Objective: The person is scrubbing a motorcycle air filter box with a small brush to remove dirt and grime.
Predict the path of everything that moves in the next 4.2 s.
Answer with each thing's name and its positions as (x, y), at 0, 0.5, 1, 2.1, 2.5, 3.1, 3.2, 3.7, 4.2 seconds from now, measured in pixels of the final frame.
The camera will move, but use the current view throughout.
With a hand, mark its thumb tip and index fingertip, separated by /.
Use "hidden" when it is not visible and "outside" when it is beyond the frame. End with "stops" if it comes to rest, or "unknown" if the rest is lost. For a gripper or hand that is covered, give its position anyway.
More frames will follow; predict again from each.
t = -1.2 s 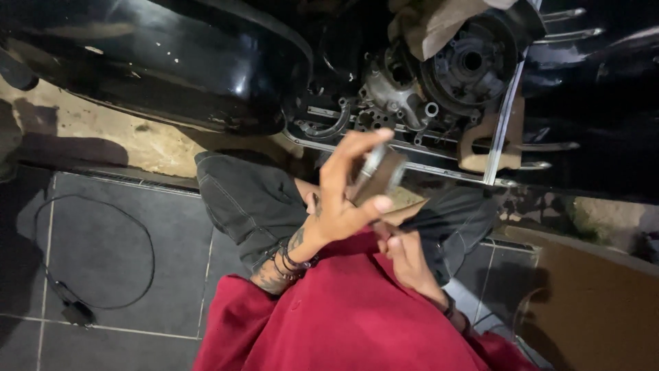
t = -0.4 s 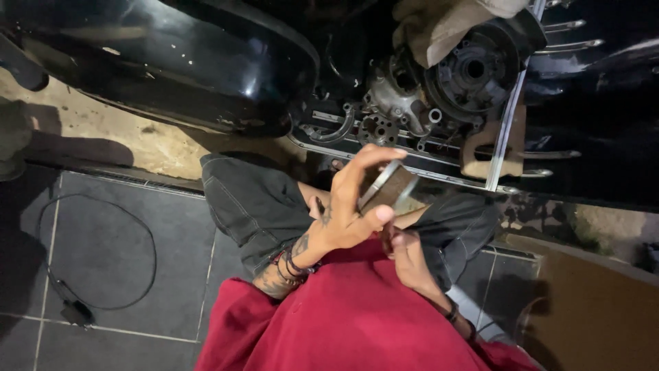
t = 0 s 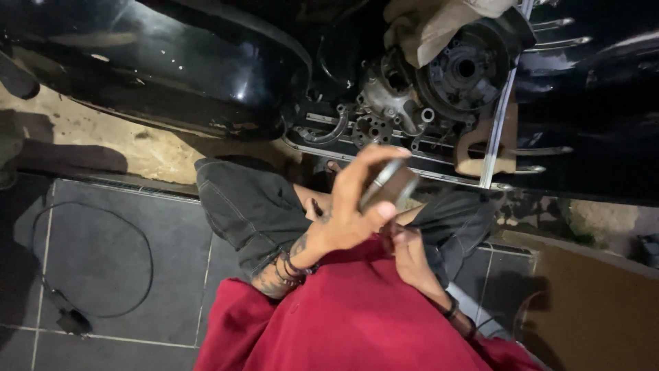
round metal air filter: (391, 185) (382, 181) (380, 183) (397, 187) (381, 176) (383, 179) (397, 187) (398, 188) (401, 193)
small brush: (388, 234) (384, 222) (379, 227) (393, 224) (381, 221) (387, 220) (402, 214) (405, 215) (417, 208)
left hand: (393, 211)/(406, 148) (374, 182)/(394, 140) (375, 185)/(395, 145) (396, 194)/(412, 151) (379, 180)/(394, 139) (381, 187)/(398, 145) (398, 193)/(414, 152) (399, 195)/(414, 155) (401, 200)/(418, 161)
right hand: (406, 233)/(387, 256) (395, 225)/(380, 251) (390, 229)/(373, 246) (393, 227)/(390, 232) (393, 228)/(375, 244) (397, 225)/(385, 243) (410, 215)/(401, 236) (417, 218)/(394, 233) (430, 215)/(408, 229)

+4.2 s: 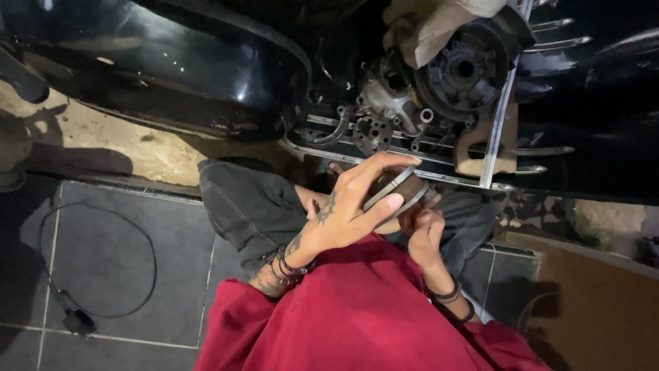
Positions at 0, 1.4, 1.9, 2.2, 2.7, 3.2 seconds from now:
round metal air filter: (399, 192) (404, 197) (409, 196) (389, 184) (392, 183) (378, 178)
small brush: (417, 209) (475, 190) (432, 205) (386, 223) (395, 212) (378, 219)
left hand: (398, 198)/(415, 160) (402, 202)/(421, 166) (406, 205)/(422, 169) (390, 192)/(405, 151) (394, 189)/(408, 149) (373, 177)/(381, 137)
right hand: (429, 216)/(408, 230) (484, 200)/(471, 195) (440, 215)/(419, 217) (392, 231)/(382, 233) (399, 218)/(397, 233) (383, 229)/(379, 237)

